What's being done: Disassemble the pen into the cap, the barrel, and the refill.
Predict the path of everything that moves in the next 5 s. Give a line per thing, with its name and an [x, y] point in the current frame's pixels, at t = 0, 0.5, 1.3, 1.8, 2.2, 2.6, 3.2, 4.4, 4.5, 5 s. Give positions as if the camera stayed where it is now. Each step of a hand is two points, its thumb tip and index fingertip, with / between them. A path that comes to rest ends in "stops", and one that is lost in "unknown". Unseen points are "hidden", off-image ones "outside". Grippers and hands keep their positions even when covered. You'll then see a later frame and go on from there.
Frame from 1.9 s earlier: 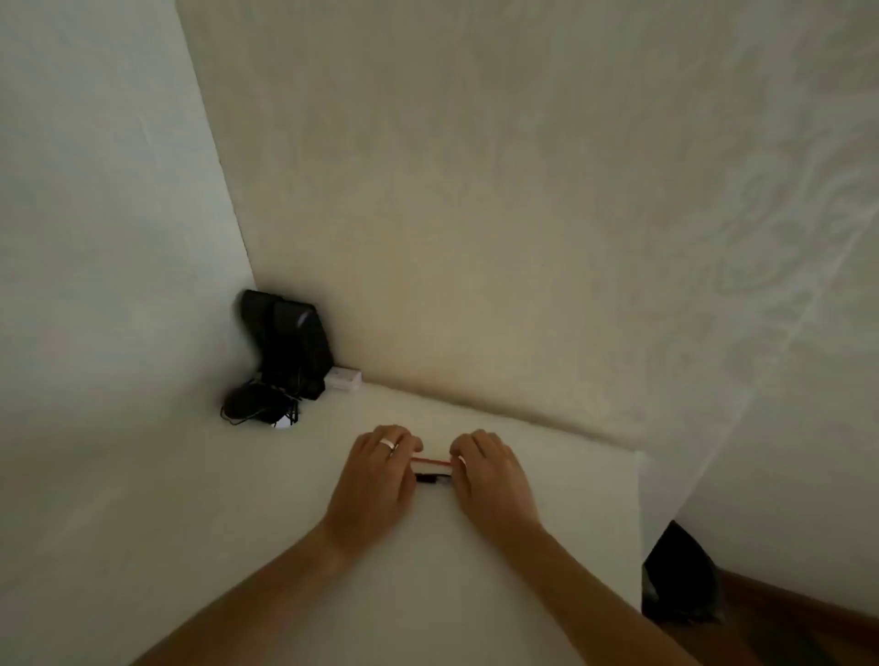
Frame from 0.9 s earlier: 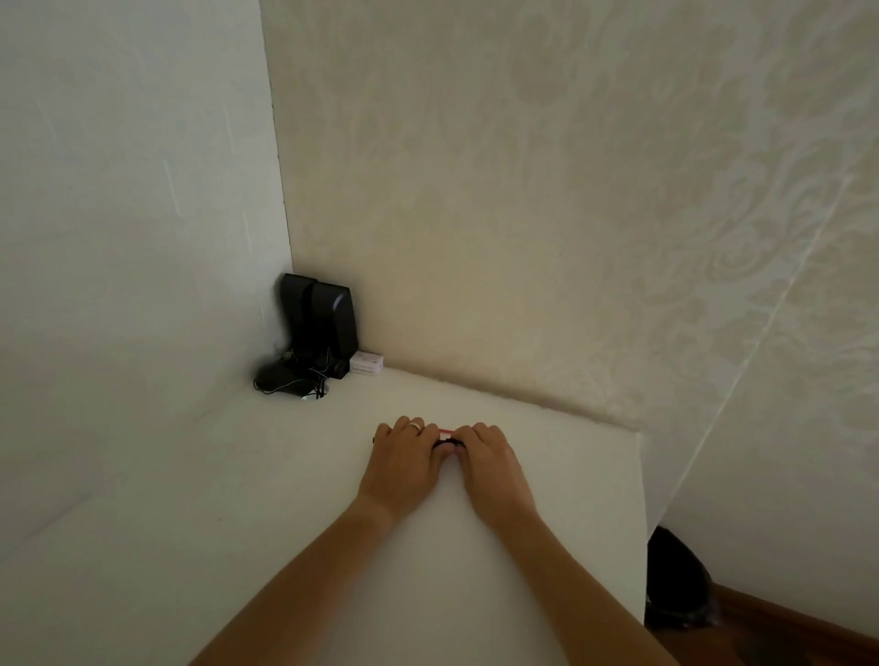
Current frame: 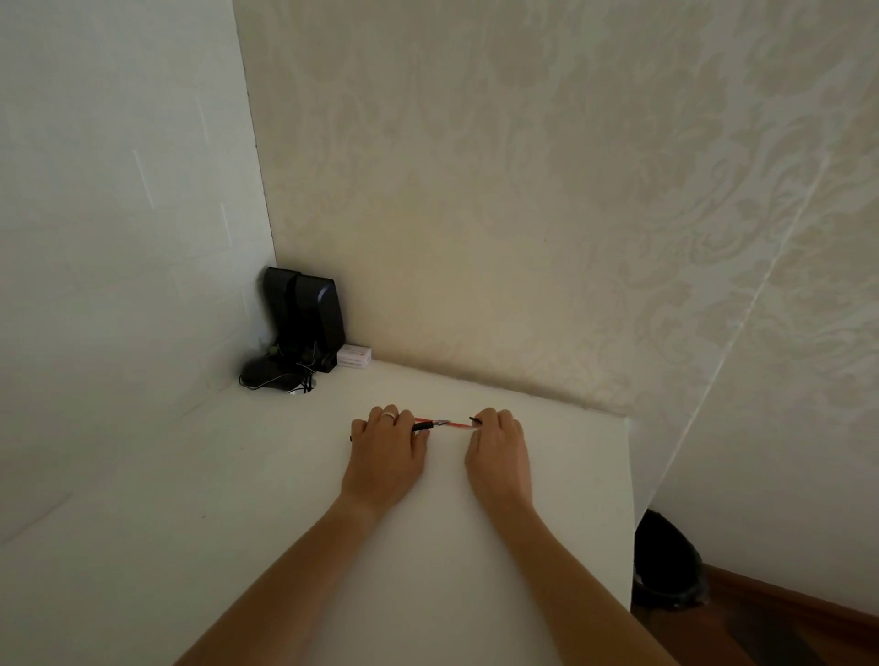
pen cap with black clip: [475, 422] [494, 423] hidden hidden hidden hidden hidden hidden hidden hidden
silver pen tip cone: [441, 423] [448, 417] [443, 430] [439, 434] [445, 434] [446, 431] [446, 427] hidden hidden [483, 403]
left hand: [419, 428]/[407, 440] [407, 430]/[427, 417] [421, 423]/[431, 426] [412, 427]/[420, 445] [425, 432]/[432, 426] [407, 427]/[423, 439] [417, 419]/[426, 431] stops
right hand: [489, 435]/[478, 425] [506, 429]/[502, 431] [453, 423]/[456, 447] [447, 426]/[452, 443] [455, 422]/[454, 453] [451, 424]/[455, 442] [453, 419]/[455, 434] [503, 409]/[492, 405] [502, 409]/[486, 406] [489, 405]/[482, 394]

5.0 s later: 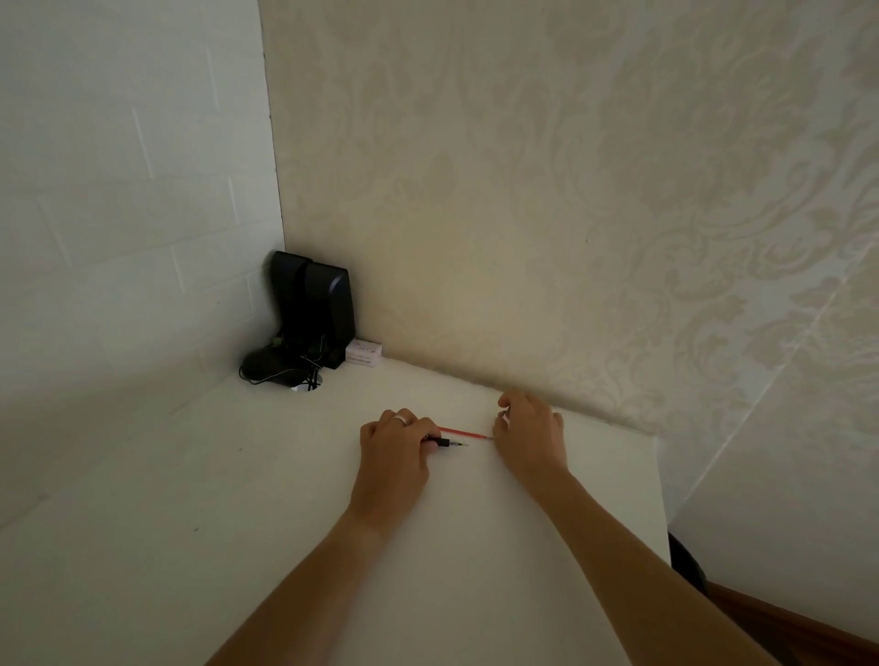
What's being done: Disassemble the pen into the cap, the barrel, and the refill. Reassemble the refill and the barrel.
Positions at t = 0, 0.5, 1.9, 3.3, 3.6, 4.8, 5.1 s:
clear pen barrel with black grip: [438, 441] [441, 445] [402, 426] [396, 423] [422, 429] stops
black ink refill: [457, 444] [461, 459] [463, 493] stops
left hand: [429, 441]/[441, 436] [421, 446]/[444, 443] [383, 437]/[401, 421] [382, 434]/[396, 422] [408, 430]/[423, 424] [419, 427]/[430, 425] [420, 428]/[429, 426]
right hand: [510, 416]/[502, 403] [469, 444]/[464, 450] [477, 420]/[470, 425] [503, 455]/[487, 444] [479, 451]/[468, 443] [521, 421]/[514, 420] [525, 414]/[533, 425]

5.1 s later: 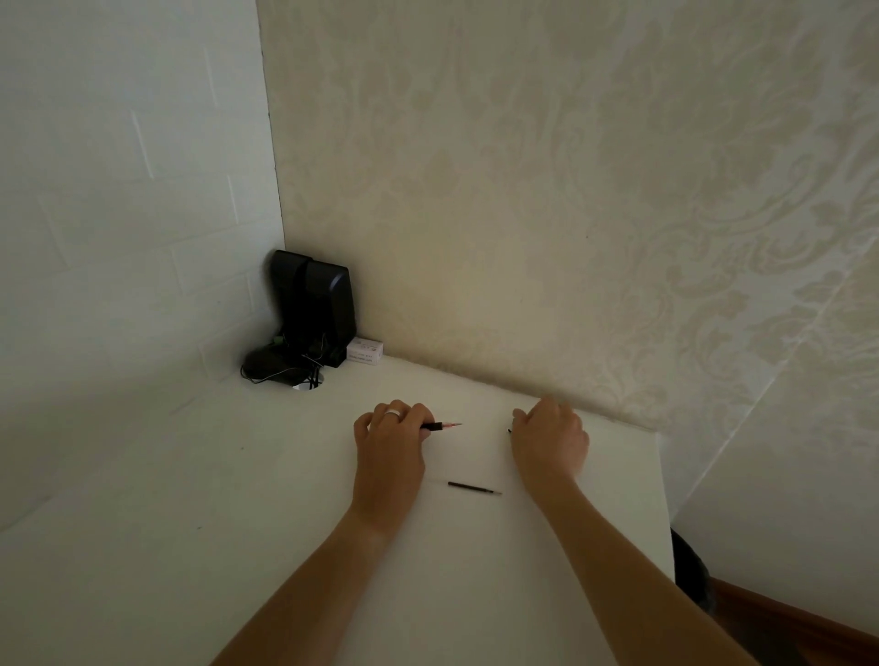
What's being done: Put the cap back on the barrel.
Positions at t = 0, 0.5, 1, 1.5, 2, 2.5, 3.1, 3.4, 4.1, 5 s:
pen cap with black clip: [510, 431] [510, 431] [510, 431] [510, 431] [510, 431] [510, 431] [510, 431] [510, 431] hidden [473, 440]
silver pen tip cone: hidden hidden [470, 420] [463, 430] [452, 430] [451, 428] [450, 428] [450, 428] [449, 424] [444, 424]
right hand: [527, 411]/[534, 423] [494, 399]/[495, 412] [479, 425]/[468, 410] [469, 430]/[459, 426] [463, 427]/[459, 432] [459, 423]/[459, 426] [459, 423]/[462, 430] [463, 424]/[463, 436] [506, 411]/[499, 422] [469, 424]/[463, 424]

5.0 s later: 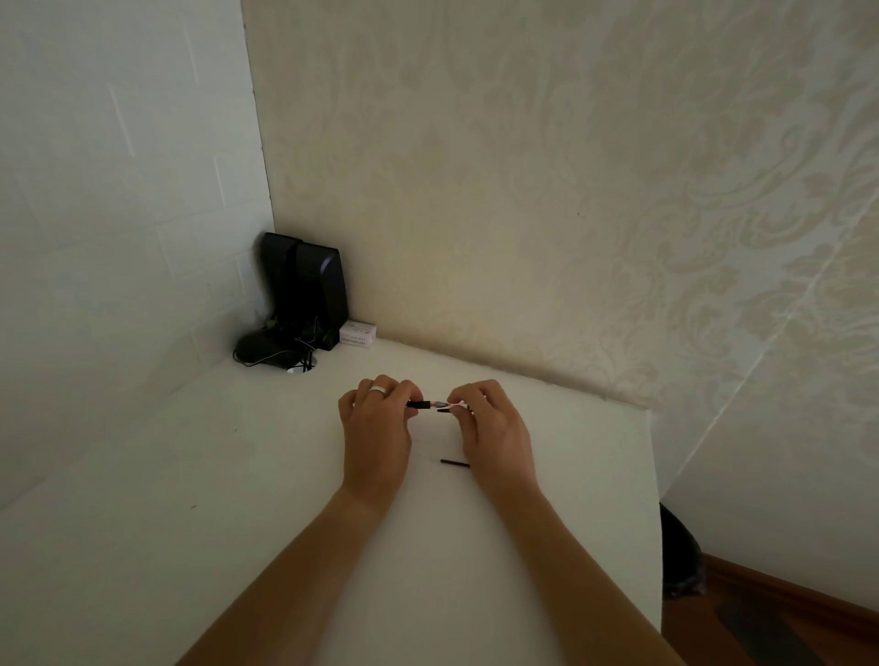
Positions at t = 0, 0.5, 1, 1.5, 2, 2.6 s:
clear pen barrel with black grip: [415, 404] [424, 406] [428, 411] [433, 409] [437, 417] [436, 420]
pen cap with black clip: [456, 406] [455, 406] [454, 414] [458, 409] [471, 419] [466, 424]
left hand: [407, 408]/[418, 402] [418, 410]/[426, 402] [414, 413]/[431, 406] [424, 404]/[438, 400] [398, 409]/[413, 407] [410, 406]/[420, 401]
right hand: [461, 403]/[455, 403] [464, 406]/[455, 402] [464, 409]/[455, 410] [463, 406]/[454, 407] [473, 417]/[466, 417] [480, 409]/[480, 404]

